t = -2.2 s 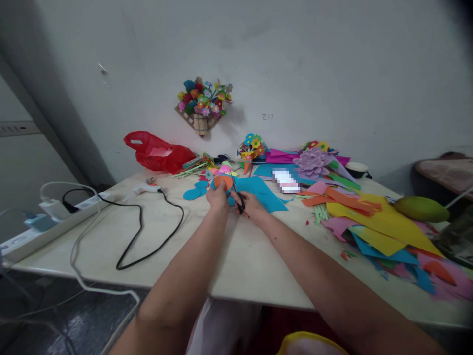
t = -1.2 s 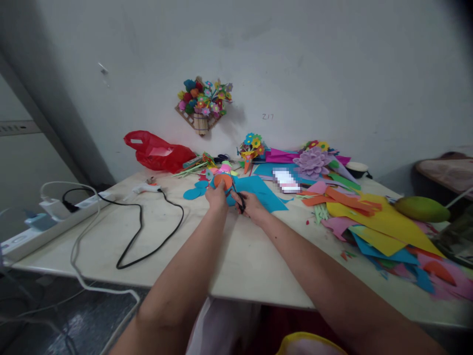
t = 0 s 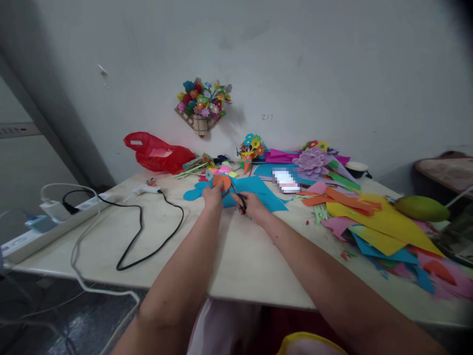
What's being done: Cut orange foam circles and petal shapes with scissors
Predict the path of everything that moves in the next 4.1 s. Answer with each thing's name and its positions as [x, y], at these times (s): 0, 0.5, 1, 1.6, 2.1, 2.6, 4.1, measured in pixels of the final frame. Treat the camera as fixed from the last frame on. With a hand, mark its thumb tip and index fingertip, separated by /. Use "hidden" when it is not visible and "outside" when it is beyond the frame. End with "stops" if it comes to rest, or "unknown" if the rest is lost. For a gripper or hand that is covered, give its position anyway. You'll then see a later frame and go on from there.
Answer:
left hand: [222, 180]/[217, 182] [222, 181]/[216, 181] [223, 182]/[217, 180] [223, 182]/[217, 178] [224, 183]/[216, 179] [227, 183]/[219, 180] [232, 186]/[226, 183]
right hand: [224, 193]/[235, 200] [224, 193]/[235, 199] [227, 195]/[238, 200] [227, 194]/[235, 197] [229, 193]/[237, 195] [234, 192]/[239, 194] [236, 191]/[238, 190]

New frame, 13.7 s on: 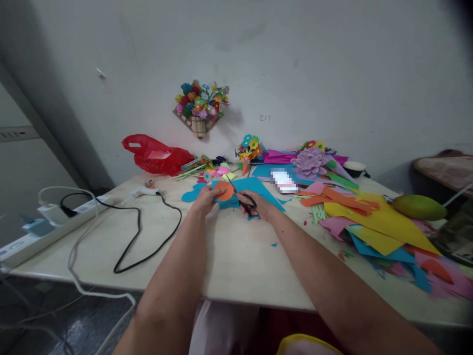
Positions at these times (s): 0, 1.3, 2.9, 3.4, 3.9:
orange foam circle with blue foam backing: [224, 191] [223, 191] hidden [230, 199] [237, 205]
right hand: [233, 194]/[236, 199] [233, 195]/[236, 197] [234, 202]/[239, 199] [235, 193]/[244, 190] [235, 195]/[241, 187]

